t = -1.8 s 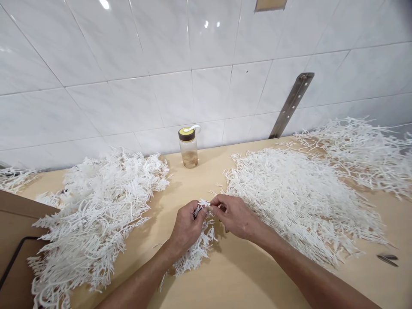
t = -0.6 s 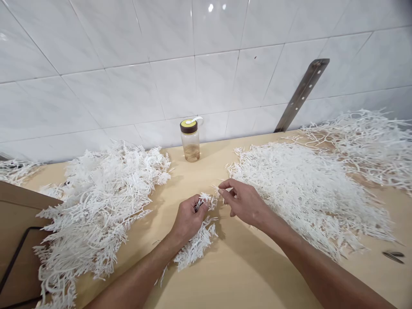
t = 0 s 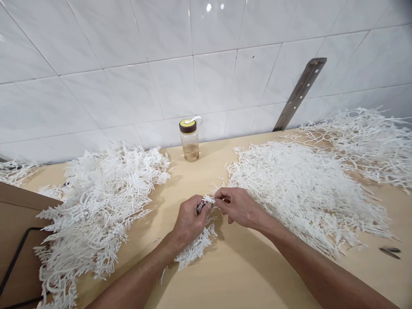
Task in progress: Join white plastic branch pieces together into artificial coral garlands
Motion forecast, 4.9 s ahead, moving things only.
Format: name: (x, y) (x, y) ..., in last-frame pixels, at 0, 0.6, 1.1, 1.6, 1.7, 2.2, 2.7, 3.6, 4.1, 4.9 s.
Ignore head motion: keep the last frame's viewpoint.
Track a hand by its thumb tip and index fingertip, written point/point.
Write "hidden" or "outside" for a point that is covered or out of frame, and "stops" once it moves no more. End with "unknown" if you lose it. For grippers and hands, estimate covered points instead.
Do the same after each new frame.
white plastic coral branch sprig: (199, 238) (195, 229) (197, 229) (198, 234) (198, 233) (198, 232) (197, 226) (198, 232) (204, 217) (203, 217)
left hand: (210, 204)/(202, 214) (202, 191)/(195, 201) (204, 193)/(202, 201) (207, 197)/(204, 206) (208, 197)/(205, 205) (208, 197)/(204, 206) (205, 192)/(200, 198) (207, 195)/(201, 204) (208, 196)/(203, 208) (207, 193)/(201, 201)
right hand: (217, 200)/(218, 207) (211, 206)/(208, 214) (220, 190)/(218, 189) (211, 200)/(209, 204) (212, 199)/(210, 203) (215, 200)/(212, 206) (224, 194)/(221, 193) (212, 202)/(208, 205) (211, 200)/(213, 207) (224, 195)/(219, 192)

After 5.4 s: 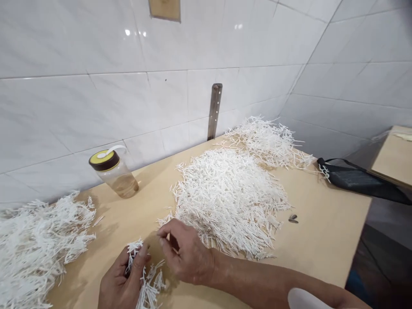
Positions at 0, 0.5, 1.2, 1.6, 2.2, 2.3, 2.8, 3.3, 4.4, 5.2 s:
white plastic coral branch sprig: (149, 283) (148, 292) (142, 303) outside outside outside outside outside outside outside
left hand: (149, 247)/(145, 254) (146, 250)/(146, 251) (144, 252)/(146, 256) (140, 258)/(146, 262) (144, 257)/(149, 260) (146, 258)/(151, 260) (146, 258)/(151, 257) (148, 256)/(150, 252) (147, 263)/(149, 274) (145, 260)/(150, 262)
right hand: (166, 241)/(159, 236) (160, 248)/(155, 244) (161, 248)/(155, 248) (158, 252)/(159, 247) (156, 253)/(156, 247) (155, 254)/(155, 245) (156, 248)/(157, 251) (156, 249)/(155, 251) (162, 243)/(161, 250) (153, 255)/(154, 257)

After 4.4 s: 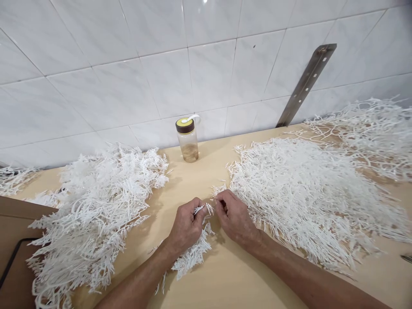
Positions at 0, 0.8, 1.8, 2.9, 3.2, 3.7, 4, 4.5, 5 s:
left hand: (207, 207)/(206, 216) (206, 205)/(207, 209) (206, 207)/(206, 213) (204, 209)/(211, 209) (208, 209)/(209, 213) (208, 210)/(210, 214) (205, 204)/(206, 205) (208, 208)/(211, 206) (208, 208)/(210, 209)
right hand: (219, 200)/(216, 205) (212, 205)/(211, 207) (216, 204)/(214, 202) (213, 204)/(207, 205) (211, 205)/(210, 206) (217, 202)/(215, 204) (237, 184)/(235, 186) (212, 203)/(211, 207) (223, 200)/(224, 206)

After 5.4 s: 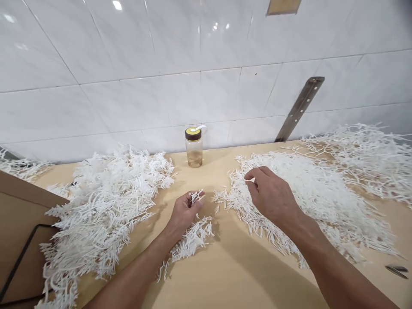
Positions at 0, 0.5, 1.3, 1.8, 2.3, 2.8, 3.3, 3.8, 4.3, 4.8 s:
white plastic coral branch sprig: (195, 234) (199, 243) (198, 246) (199, 251) (199, 249) (198, 256) (200, 254) (201, 254) (201, 246) (202, 249)
left hand: (207, 200)/(205, 194) (212, 209)/(215, 194) (209, 211)/(208, 191) (213, 222)/(207, 186) (212, 223)/(208, 184) (213, 207)/(212, 205) (211, 203)/(206, 209) (214, 204)/(204, 214) (206, 196)/(200, 207) (206, 198)/(202, 205)
right hand: (251, 181)/(248, 183) (210, 204)/(211, 210) (211, 200)/(215, 207) (203, 210)/(211, 222) (207, 205)/(214, 213) (208, 210)/(213, 210) (210, 210)/(216, 213) (215, 209)/(215, 212) (218, 213)/(216, 219) (212, 206)/(214, 205)

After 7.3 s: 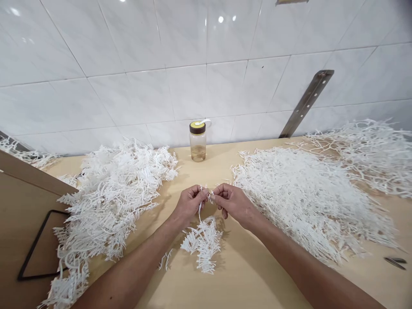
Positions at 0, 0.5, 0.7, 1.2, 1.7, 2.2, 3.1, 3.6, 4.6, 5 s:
white plastic coral branch sprig: (203, 238) (203, 237) (203, 238) (202, 229) (203, 228) (204, 242) (216, 215) (209, 208) (207, 199) (204, 194)
left hand: (211, 190)/(205, 200) (211, 190)/(204, 200) (207, 187)/(201, 196) (202, 182)/(205, 188) (199, 179)/(206, 181) (213, 190)/(219, 192) (220, 204)/(222, 210) (213, 194)/(215, 198) (201, 181)/(201, 187) (189, 173)/(190, 178)
right hand: (211, 197)/(214, 199) (207, 199)/(213, 206) (207, 209)/(211, 213) (243, 173)/(245, 177) (223, 192)/(225, 198) (201, 218)/(209, 225) (218, 192)/(225, 200) (218, 189)/(219, 198) (217, 192)/(223, 199) (222, 189)/(236, 197)

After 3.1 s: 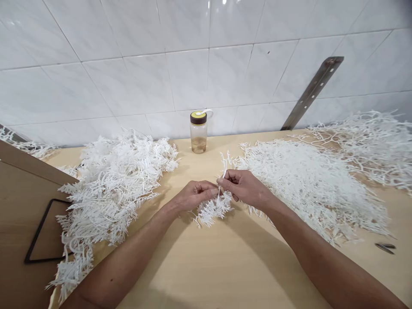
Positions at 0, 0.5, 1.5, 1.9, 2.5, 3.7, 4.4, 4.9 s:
white plastic coral branch sprig: (216, 203) (209, 198) (207, 188) (204, 184) (198, 184) (205, 184) (215, 190) (216, 192)
left hand: (220, 193)/(222, 199) (213, 184)/(215, 188) (201, 171)/(201, 177) (189, 164)/(190, 168) (200, 172)/(194, 172) (209, 180)/(203, 181) (219, 193)/(212, 187) (219, 190)/(214, 190)
right hand: (218, 182)/(225, 190) (218, 179)/(219, 188) (217, 182)/(222, 189) (222, 179)/(236, 186) (222, 194)/(208, 194) (197, 227)/(187, 233) (227, 178)/(226, 173) (224, 184)/(226, 188)

